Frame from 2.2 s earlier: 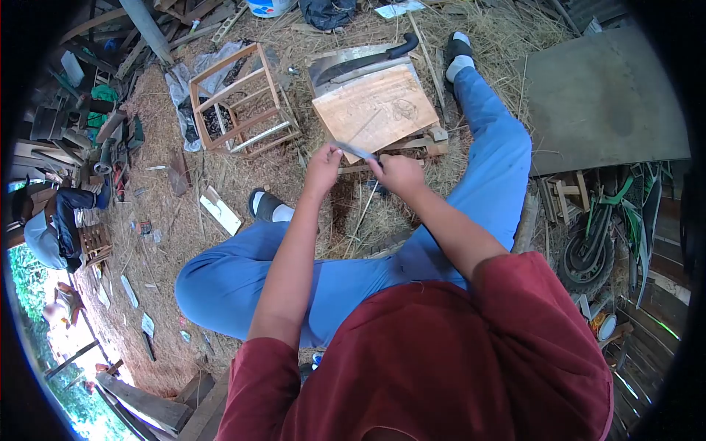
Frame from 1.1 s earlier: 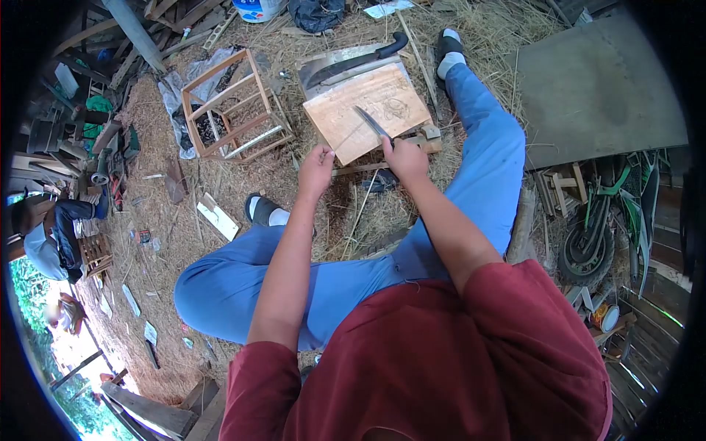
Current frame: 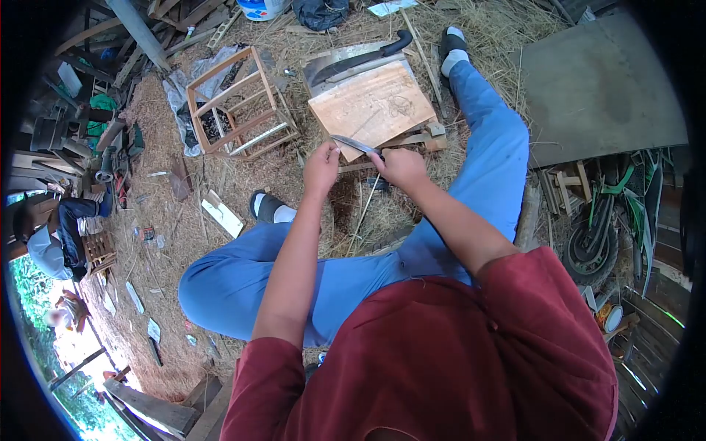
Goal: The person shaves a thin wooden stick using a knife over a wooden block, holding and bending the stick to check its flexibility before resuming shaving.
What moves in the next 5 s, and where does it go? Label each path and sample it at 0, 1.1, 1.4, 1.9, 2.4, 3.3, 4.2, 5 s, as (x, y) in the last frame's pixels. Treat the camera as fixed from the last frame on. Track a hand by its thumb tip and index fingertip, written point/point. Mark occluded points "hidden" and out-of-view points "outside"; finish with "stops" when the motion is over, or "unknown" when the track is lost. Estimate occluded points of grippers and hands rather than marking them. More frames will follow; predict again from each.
small black-handled knife: (365, 149) (367, 134) (368, 136) (371, 145) (369, 146) (363, 153) (383, 133) (390, 125)
right hand: (372, 156)/(390, 164) (376, 142)/(392, 153) (375, 146)/(392, 157) (377, 151)/(393, 160) (378, 154)/(396, 162) (373, 153)/(390, 164) (390, 142)/(403, 154) (392, 136)/(394, 145)

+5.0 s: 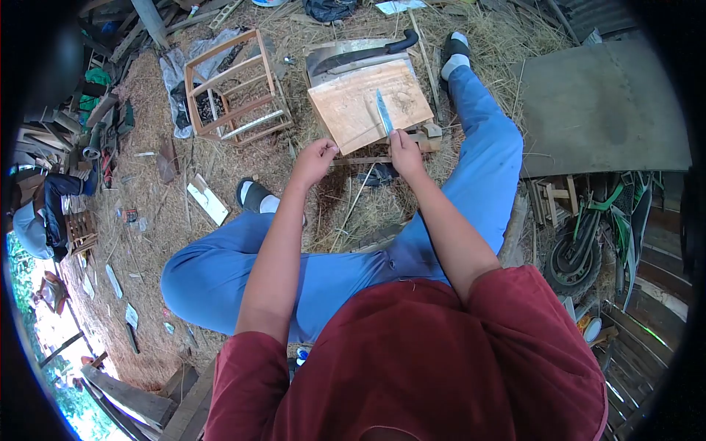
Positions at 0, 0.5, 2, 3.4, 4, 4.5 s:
small black-handled knife: (387, 122) (386, 125) (400, 88) (436, 79) (445, 92) (443, 92)
thin wooden stick: (359, 136) (356, 138) (357, 115) (359, 99) stops
left hand: (336, 148)/(335, 151) (338, 148)/(336, 149) (337, 132)/(334, 132) (318, 126)/(304, 109) (323, 122)/(311, 104) (323, 120)/(315, 108)
right hand: (389, 133)/(389, 143) (387, 133)/(391, 144) (384, 95)/(379, 99) (444, 59)/(427, 56) (463, 63)/(443, 57) (461, 63)/(440, 58)

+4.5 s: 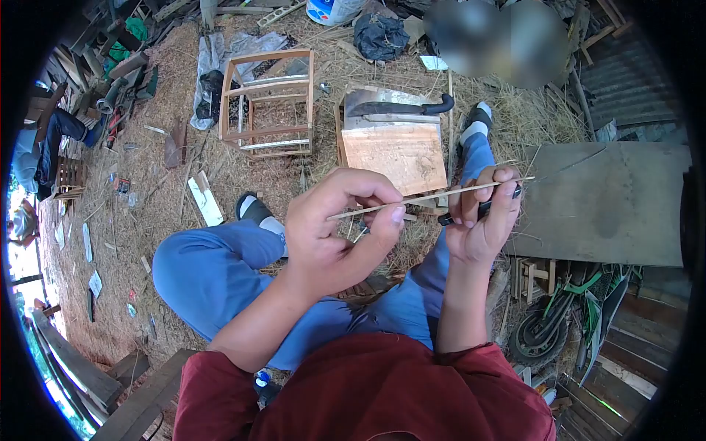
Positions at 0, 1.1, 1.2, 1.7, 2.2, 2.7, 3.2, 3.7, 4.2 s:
small black-handled knife: (489, 205) (448, 165) (430, 163) (377, 178) (363, 195) (363, 192) (370, 190) stops
thin wooden stick: (430, 197) (379, 163) (377, 163) (372, 176) (377, 177) (378, 175) (385, 180) (380, 178) (372, 174)
left hand: (395, 211)/(393, 199) (369, 168)/(372, 159) (367, 168)/(369, 160) (365, 181)/(366, 177) (364, 185)/(366, 181) (362, 181)/(363, 178) (372, 189)/(375, 185) (365, 188)/(368, 184) (352, 174)/(355, 173)
right hand: (512, 184)/(497, 174) (438, 159)/(424, 158) (421, 159)/(407, 161) (385, 196)/(370, 200) (371, 197)/(366, 199) (372, 193)/(370, 193) (377, 194)/(376, 198) (372, 202)/(369, 206) (372, 204)/(363, 215)

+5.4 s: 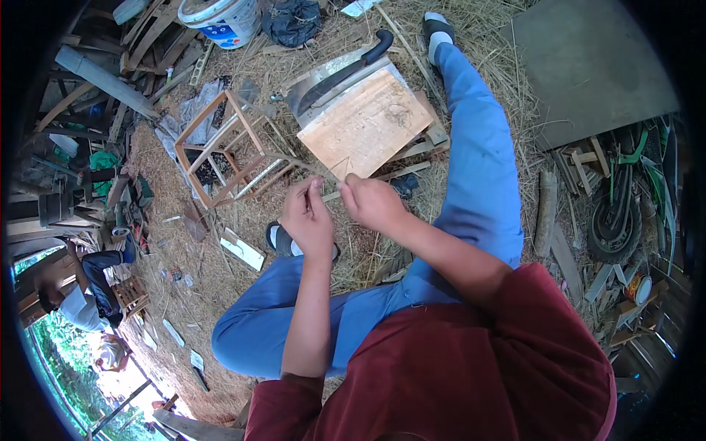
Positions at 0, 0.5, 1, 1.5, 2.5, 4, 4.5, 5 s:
small black-handled knife: (329, 179) (342, 178) (350, 174) (356, 167) (382, 137) (380, 136) (388, 137) (378, 153)
thin wooden stick: (330, 171) (331, 173) (330, 177) (329, 174) (332, 173) (347, 174) stops
left hand: (313, 185)/(315, 182) (322, 185)/(324, 182) (318, 188)/(320, 184) (312, 185)/(315, 181) (299, 190)/(301, 189) (328, 191)/(326, 189) (334, 192)/(334, 188) (333, 191)/(334, 187)
right hand: (340, 186)/(353, 190) (351, 185)/(362, 189) (356, 179)/(369, 184) (365, 175)/(376, 184) (366, 149)/(373, 155) (368, 153)/(369, 158) (383, 149)/(385, 157) (383, 162)/(389, 172)

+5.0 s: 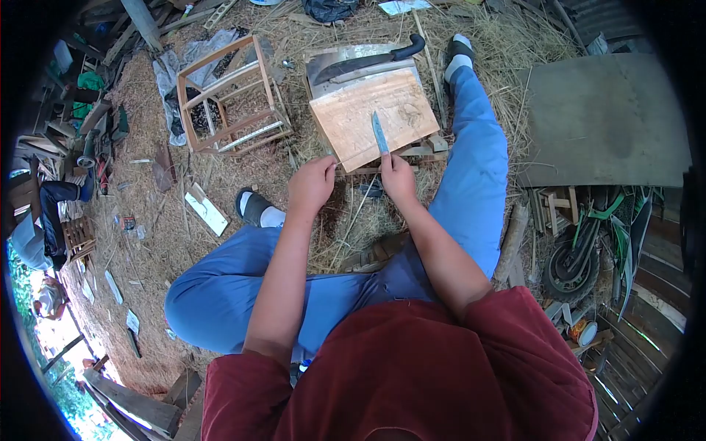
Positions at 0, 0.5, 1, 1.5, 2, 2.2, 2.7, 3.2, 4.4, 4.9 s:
small black-handled knife: (382, 143) (381, 144) (374, 146) (355, 154) (361, 151) (374, 143) (368, 147) (347, 162) (377, 141) (361, 148)
right hand: (385, 153)/(386, 165) (382, 153)/(382, 168) (377, 155)/(379, 170) (362, 163)/(367, 178) (365, 160)/(368, 174) (376, 151)/(378, 167) (371, 155)/(374, 170) (355, 172)/(362, 185) (374, 155)/(377, 171) (368, 158)/(374, 173)

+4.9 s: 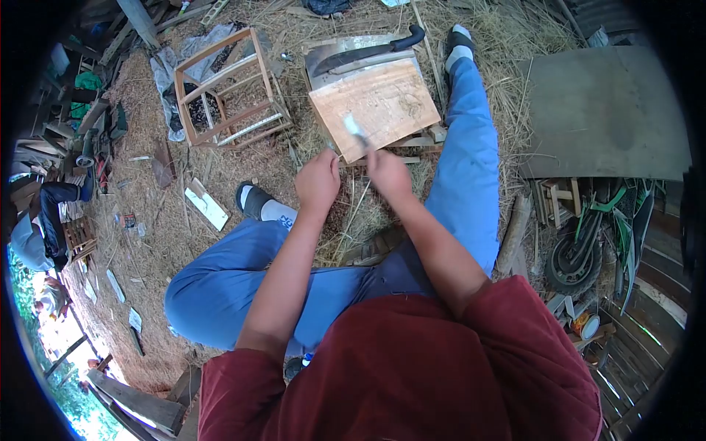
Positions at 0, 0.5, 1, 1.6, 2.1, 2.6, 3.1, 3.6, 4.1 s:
small black-handled knife: (362, 139) (367, 138) (381, 131) (378, 130) (378, 130) (359, 142) (376, 132) (370, 138) (361, 143)
right hand: (369, 149)/(375, 164) (371, 150)/(376, 166) (383, 140)/(386, 153) (381, 140)/(384, 152) (380, 141)/(384, 154) (368, 154)/(372, 170) (380, 141)/(382, 155) (377, 147)/(380, 163) (367, 152)/(371, 168)

